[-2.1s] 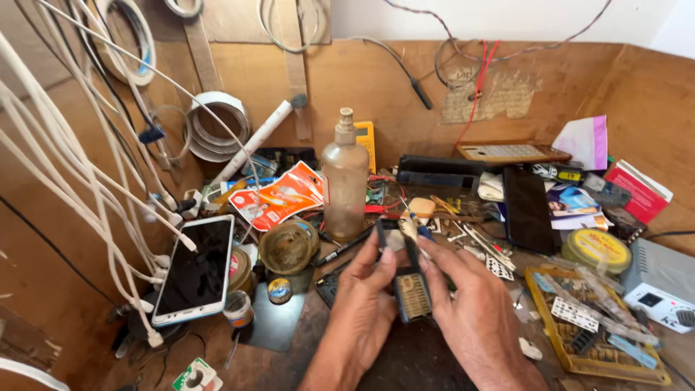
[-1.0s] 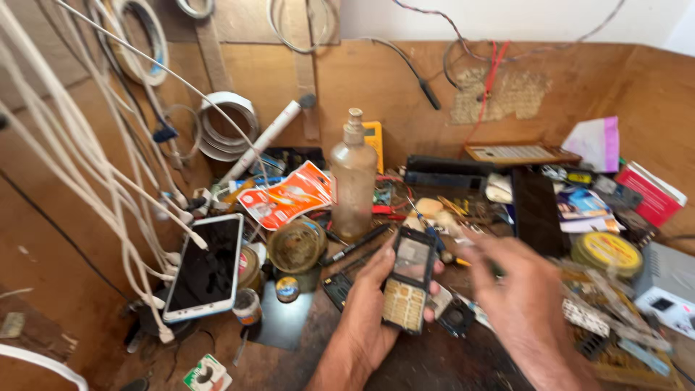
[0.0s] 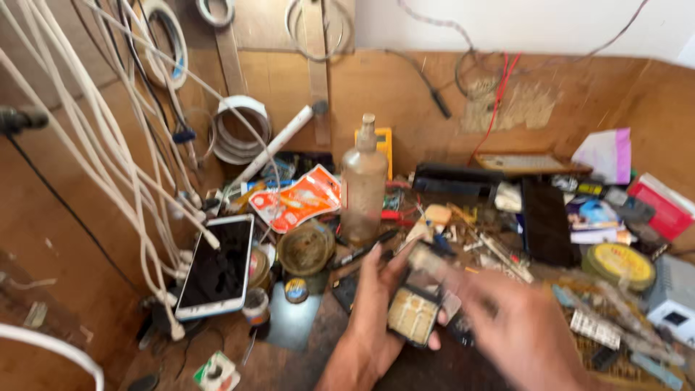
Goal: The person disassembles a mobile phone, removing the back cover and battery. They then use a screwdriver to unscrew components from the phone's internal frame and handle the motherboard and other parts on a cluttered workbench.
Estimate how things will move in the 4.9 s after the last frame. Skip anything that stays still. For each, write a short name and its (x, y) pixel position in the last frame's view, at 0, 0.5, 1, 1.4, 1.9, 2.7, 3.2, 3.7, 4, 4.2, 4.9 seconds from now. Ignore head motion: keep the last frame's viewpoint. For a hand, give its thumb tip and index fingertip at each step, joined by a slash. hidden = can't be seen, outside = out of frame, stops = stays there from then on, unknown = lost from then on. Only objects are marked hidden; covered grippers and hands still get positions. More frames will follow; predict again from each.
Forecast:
black phone front housing with keypad: (418, 296) (416, 292) (423, 282) (419, 276) (416, 274) (428, 281) (422, 279) (427, 280) (424, 274) (420, 276) (417, 270)
green and white toothbrush: (456, 282) (479, 273) (488, 270) (477, 294) (435, 299) (443, 267) (461, 340) (450, 281) (468, 302) (450, 318) (478, 336)
left hand: (374, 246)/(427, 237) (395, 256)/(435, 262) (400, 250)/(432, 251) (400, 253)/(424, 241) (395, 256)/(418, 238) (405, 261)/(424, 250) (397, 255)/(423, 242) (407, 262)/(415, 233) (401, 254)/(420, 232) (399, 255)/(419, 232) (395, 248)/(411, 222)
right hand: (455, 285)/(456, 272) (469, 279)/(470, 254) (479, 270)/(481, 250) (468, 303)/(477, 288) (432, 301)/(429, 275) (444, 280)/(443, 256) (459, 335)/(461, 315) (440, 287)/(436, 260) (448, 333)/(444, 306) (445, 320)/(442, 294) (479, 328)/(472, 303)

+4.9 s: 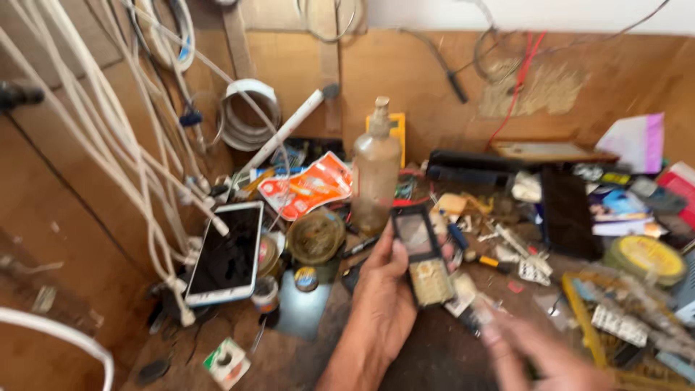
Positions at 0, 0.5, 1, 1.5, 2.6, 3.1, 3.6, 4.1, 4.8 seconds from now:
black phone front housing with keypad: (422, 256) (423, 260) (423, 256) (423, 258) (417, 252) (418, 248) (412, 251) (413, 248) (397, 249)
green and white toothbrush: (486, 324) (473, 321) (496, 283) (477, 288) (457, 274) (483, 295) (462, 336) (477, 319) (454, 322)
left hand: (400, 233)/(416, 206) (409, 236)/(414, 210) (405, 240)/(407, 215) (410, 245)/(410, 216) (393, 237)/(408, 209) (390, 231)/(411, 203) (383, 236)/(398, 210) (384, 230)/(403, 207) (373, 234)/(389, 210)
right hand: (487, 315)/(480, 291) (464, 318)/(462, 286) (486, 287)/(486, 260) (478, 304)/(477, 283) (464, 288)/(459, 260) (485, 311)/(478, 287) (462, 346)/(449, 321) (462, 324)/(457, 298) (456, 329)/(454, 305)

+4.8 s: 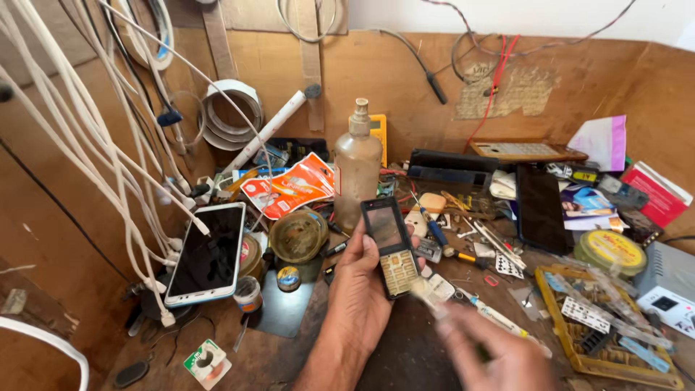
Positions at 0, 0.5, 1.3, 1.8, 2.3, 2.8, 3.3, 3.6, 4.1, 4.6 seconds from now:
black phone front housing with keypad: (391, 248) (412, 258) (425, 270) (423, 266) (426, 266) (414, 254) (390, 256) (387, 257) (388, 255) (424, 247)
green and white toothbrush: (447, 320) (449, 319) (455, 279) (449, 290) (460, 262) (505, 280) (521, 298) hidden hidden hidden
phone motherboard with screen: (439, 288) (439, 288) (439, 288) (439, 288) (439, 288) (439, 288) (439, 288) (451, 289) (460, 277) (502, 266)
left hand: (368, 233)/(383, 210) (384, 237)/(409, 219) (406, 254)/(411, 227) (402, 246)/(421, 223) (399, 247)/(416, 221) (385, 232)/(409, 212) (361, 228)/(390, 234) (361, 228)/(381, 229) (362, 226)/(386, 226) (422, 261)/(398, 217)
right hand: (450, 327)/(447, 303) (457, 318)/(456, 291) (446, 272)/(451, 257) (451, 296)/(442, 284) (453, 272)/(450, 256) (493, 303)/(490, 281) (506, 297)/(527, 287) (434, 307)/(451, 269) (456, 294)/(475, 267) (535, 266)/(492, 258)

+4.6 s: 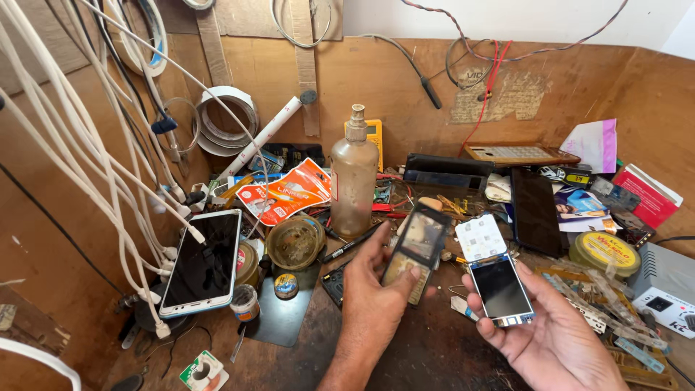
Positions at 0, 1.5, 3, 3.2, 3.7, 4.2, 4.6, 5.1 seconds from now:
black phone front housing with keypad: (416, 253) (439, 298) (433, 295) (432, 295) (432, 294) (426, 288) stops
phone motherboard with screen: (494, 272) (446, 289) (439, 284) (438, 284) (439, 280) (433, 279) stops
left hand: (415, 267)/(389, 223) (386, 260)/(404, 242) (389, 271)/(401, 247) (389, 279)/(403, 248) (398, 271)/(403, 251) (411, 284)/(403, 248) (410, 277)/(401, 247) (408, 277)/(400, 247)
right hand: (525, 269)/(483, 262) (458, 318)/(463, 283) (447, 311)/(440, 279) (447, 310)/(440, 278) (446, 310)/(438, 278) (442, 309)/(438, 282) (440, 309)/(434, 282) (438, 308)/(431, 278)

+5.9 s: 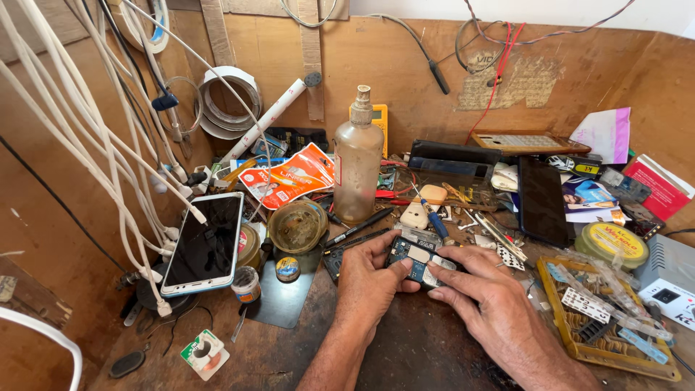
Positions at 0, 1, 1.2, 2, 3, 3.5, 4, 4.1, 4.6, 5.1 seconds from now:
black phone front housing with keypad: (424, 275) (439, 270) (435, 274) (439, 268) (440, 251) (438, 265) stops
phone motherboard with screen: (430, 265) (440, 264) (436, 268) (440, 264) (441, 249) (438, 263) stops
left hand: (409, 262)/(401, 231) (409, 251)/(401, 231) (408, 253)/(401, 232) (412, 252)/(409, 233) (447, 212)/(448, 204) (436, 217)/(439, 217) (436, 220)/(439, 218) (435, 218)/(438, 216) (439, 220)/(442, 217) (430, 215)/(435, 214)
right hand: (437, 298)/(432, 269) (486, 268)/(472, 267) (479, 270)/(467, 279) (485, 268)/(475, 271) (473, 216)/(464, 204) (457, 218)/(455, 222) (457, 221)/(457, 223) (457, 219)/(455, 223) (461, 219)/(460, 225) (460, 225)/(453, 236)

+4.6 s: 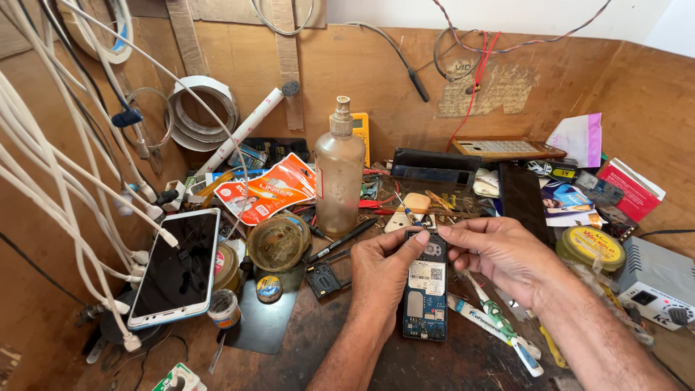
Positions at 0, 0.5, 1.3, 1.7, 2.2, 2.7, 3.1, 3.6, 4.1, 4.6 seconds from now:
black phone front housing with keypad: (426, 285) (423, 283) (416, 277) (411, 276) (400, 273) (399, 275) (402, 274) (406, 275) stops
phone motherboard with screen: (426, 282) (423, 281) (416, 274) (411, 274) (400, 271) (399, 272) (402, 272) (406, 273) stops
blue and white metal pry tool: (483, 320) (483, 320) (483, 320) (483, 320) (468, 310) (493, 305) (480, 279) (436, 256) (429, 254) (445, 274)
left hand: (425, 235)/(428, 231) (416, 231)/(421, 229) (385, 221)/(436, 240) (379, 222)/(426, 238) (361, 222)/(414, 230) (361, 223)/(413, 232) (359, 225)/(408, 231) stops
right hand: (447, 232)/(446, 238) (446, 239)/(439, 251) (435, 258)/(430, 256) (466, 251)/(458, 253) (460, 315)/(477, 313) (472, 281)/(481, 286) (476, 252)/(475, 249) (433, 254)/(435, 237) (431, 251)/(431, 234) (439, 250)/(427, 243)

